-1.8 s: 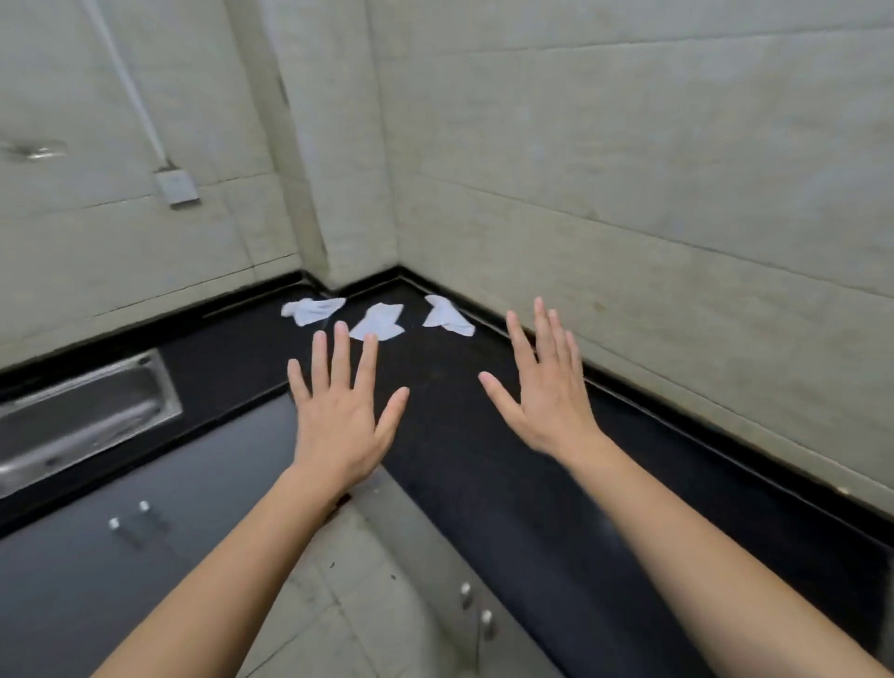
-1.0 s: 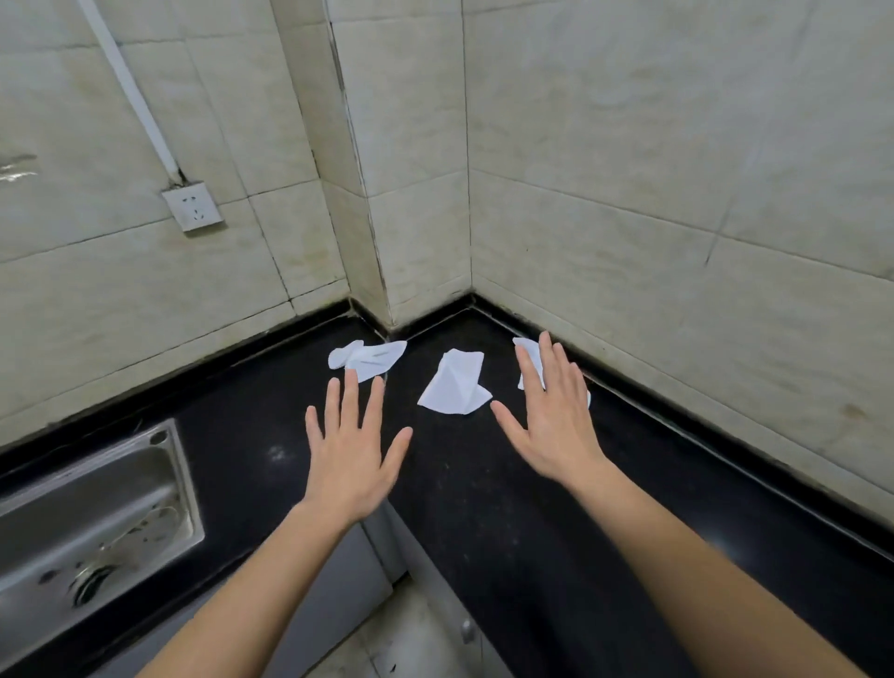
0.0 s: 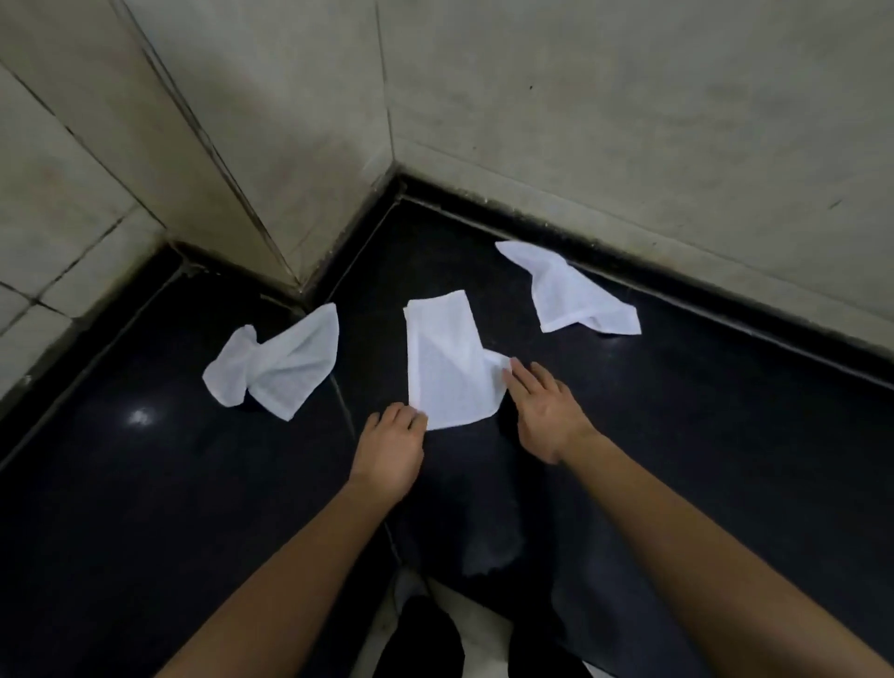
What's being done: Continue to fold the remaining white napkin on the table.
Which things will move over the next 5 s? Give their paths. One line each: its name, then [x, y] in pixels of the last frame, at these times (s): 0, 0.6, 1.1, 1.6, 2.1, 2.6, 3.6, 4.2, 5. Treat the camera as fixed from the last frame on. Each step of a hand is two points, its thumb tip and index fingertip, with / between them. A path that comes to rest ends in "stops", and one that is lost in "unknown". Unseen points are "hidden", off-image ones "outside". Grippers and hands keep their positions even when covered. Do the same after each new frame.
white napkin: [450, 363] [474, 409] [532, 418] [491, 404] [506, 409] [498, 391] [496, 457] [489, 444] [489, 445]
left hand: [406, 455]/[414, 429] [462, 460]/[427, 444] [476, 461]/[469, 452] [420, 383]/[417, 372] [418, 358]/[422, 359] [426, 454]/[434, 454] [426, 460]/[422, 447] [418, 418]/[412, 411] [463, 454]/[441, 404]
right hand: [524, 414]/[508, 366] [536, 400]/[534, 400] [597, 412]/[580, 386] [618, 362]/[604, 359] [608, 348]/[606, 348] [602, 431]/[589, 424] [571, 439]/[569, 433] [559, 405]/[552, 398] [526, 449]/[534, 398]

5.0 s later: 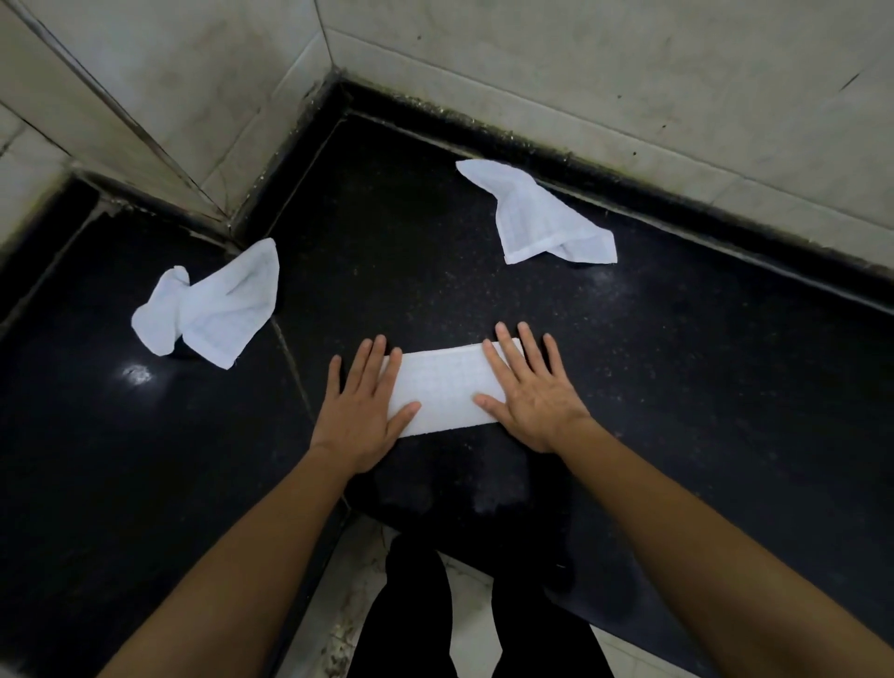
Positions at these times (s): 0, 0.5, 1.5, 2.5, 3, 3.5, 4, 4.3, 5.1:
white napkin: [446, 389] [440, 390] [455, 385] [409, 394] [395, 383] [399, 394] stops
left hand: [413, 399]/[391, 347] [405, 392]/[394, 347] [459, 420]/[441, 341] [342, 363]/[344, 369] [330, 379]/[343, 376] [359, 405]/[362, 372] [381, 428]/[377, 339] [378, 440]/[372, 344] [357, 400]/[360, 403]
right hand: [482, 391]/[493, 338] [475, 385]/[486, 339] [522, 380]/[519, 376] [432, 375]/[438, 369] [355, 395]/[365, 391] [418, 417]/[427, 356] [422, 423]/[434, 353] [423, 427]/[431, 349] [432, 389]/[452, 379]

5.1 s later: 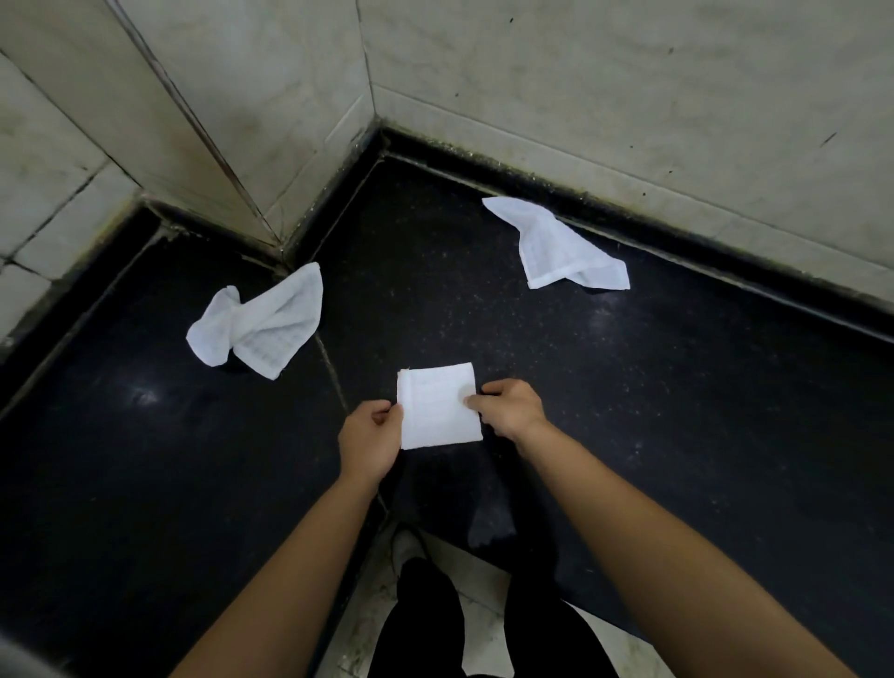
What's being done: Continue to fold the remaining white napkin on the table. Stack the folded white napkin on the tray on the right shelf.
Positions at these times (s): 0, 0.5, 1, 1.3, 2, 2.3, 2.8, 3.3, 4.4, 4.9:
white napkin: [439, 405] [439, 397] [533, 390] [635, 448] outside outside outside hidden outside outside
left hand: [397, 408]/[399, 411] [387, 411]/[387, 403] [487, 383]/[521, 375] [591, 408]/[620, 415] outside outside unknown
right hand: [465, 400]/[481, 392] [456, 388]/[450, 382] [566, 388]/[545, 375] [702, 469]/[684, 465] outside outside unknown

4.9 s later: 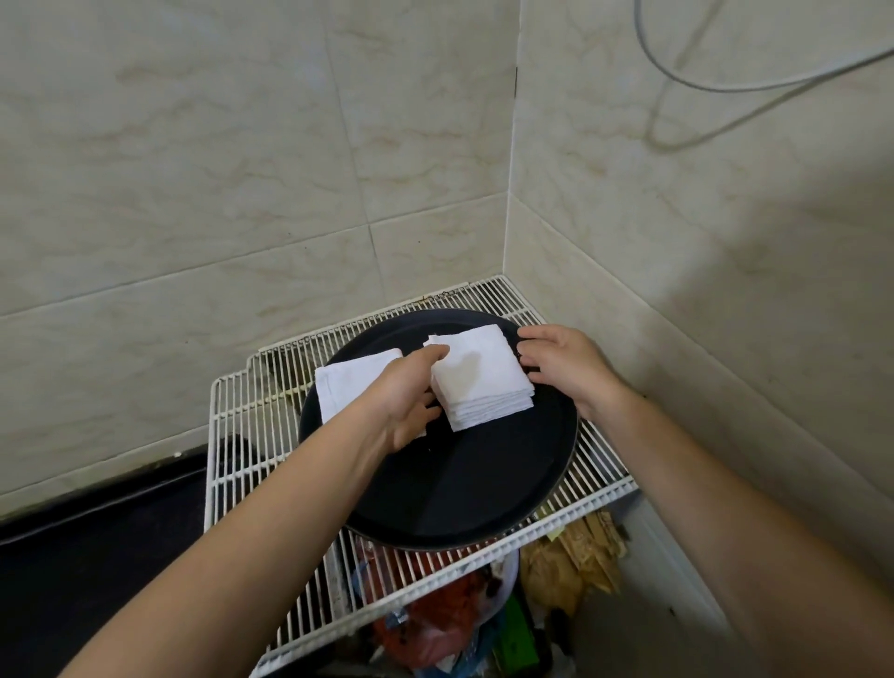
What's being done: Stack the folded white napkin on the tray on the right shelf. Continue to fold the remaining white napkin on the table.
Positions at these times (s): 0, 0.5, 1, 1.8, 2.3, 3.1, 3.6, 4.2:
left hand: [450, 351]/[437, 368] outside unknown
right hand: [521, 350]/[518, 333] [165, 376]/[186, 320] outside outside outside outside outside outside

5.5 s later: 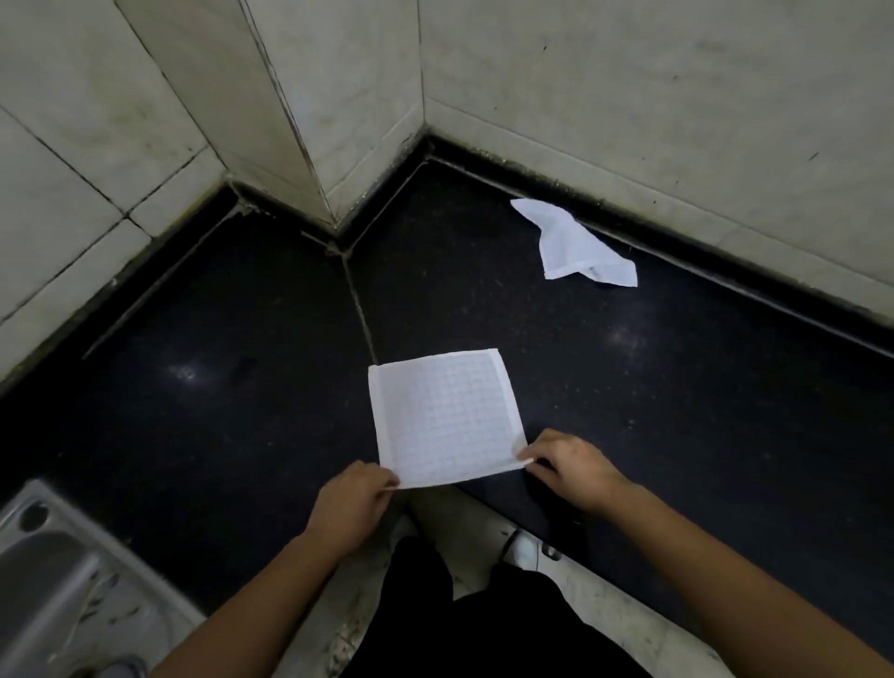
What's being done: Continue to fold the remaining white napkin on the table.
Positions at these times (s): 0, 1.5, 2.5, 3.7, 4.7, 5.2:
white napkin: [446, 418] [434, 384] stops
left hand: [389, 496]/[397, 487] [368, 391]/[357, 397] [373, 416]/[362, 403] [415, 397]/[409, 367] [417, 397]/[409, 369] [407, 392]/[395, 360]
right hand: [528, 465]/[518, 456] [497, 361]/[513, 354] [509, 389]/[520, 384] [494, 385]/[502, 388] [493, 394]/[515, 394] [491, 381]/[494, 382]

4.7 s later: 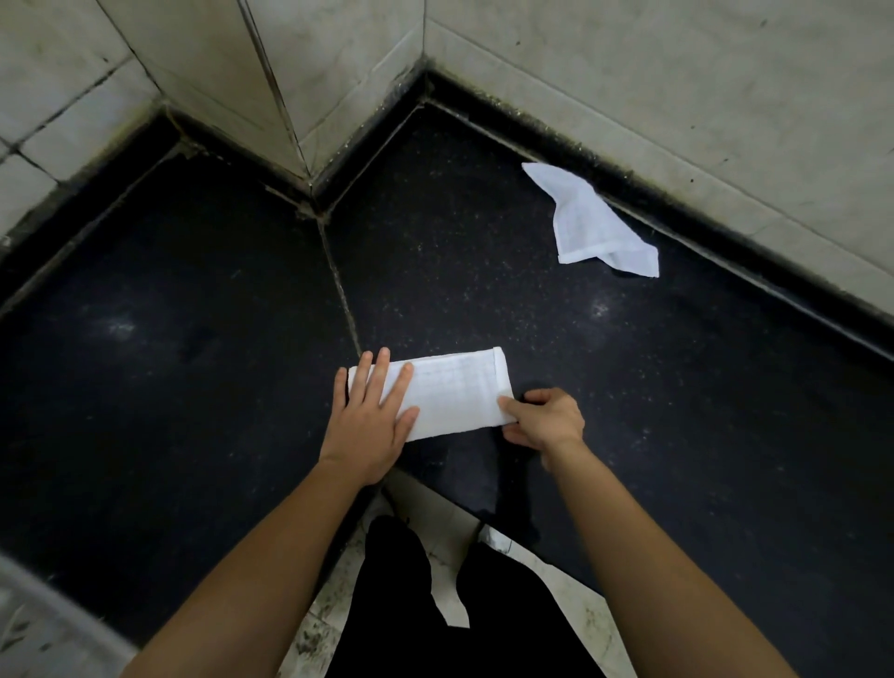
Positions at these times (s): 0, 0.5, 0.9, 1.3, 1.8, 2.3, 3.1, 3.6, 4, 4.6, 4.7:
white napkin: [436, 396] [435, 393] [392, 395] [393, 392] [392, 401] [392, 403] [396, 402] [394, 403] [423, 385] [690, 470] [749, 519]
left hand: [412, 402]/[401, 365] [400, 398]/[386, 357] [312, 396]/[326, 393] [303, 394]/[328, 395] [375, 413]/[364, 372] [379, 433]/[360, 379] [381, 432]/[362, 378] [379, 433]/[360, 380] [364, 391]/[328, 351] [636, 422]/[656, 431] [707, 467]/[723, 477]
right hand: [500, 399]/[522, 397] [500, 387]/[502, 387] [397, 391]/[399, 376] [357, 427]/[366, 416] [408, 412]/[410, 360] [403, 434]/[409, 368] [424, 388]/[432, 377] [405, 387]/[412, 384] [426, 368]/[428, 363] [762, 474]/[728, 463] [835, 530]/[785, 514]

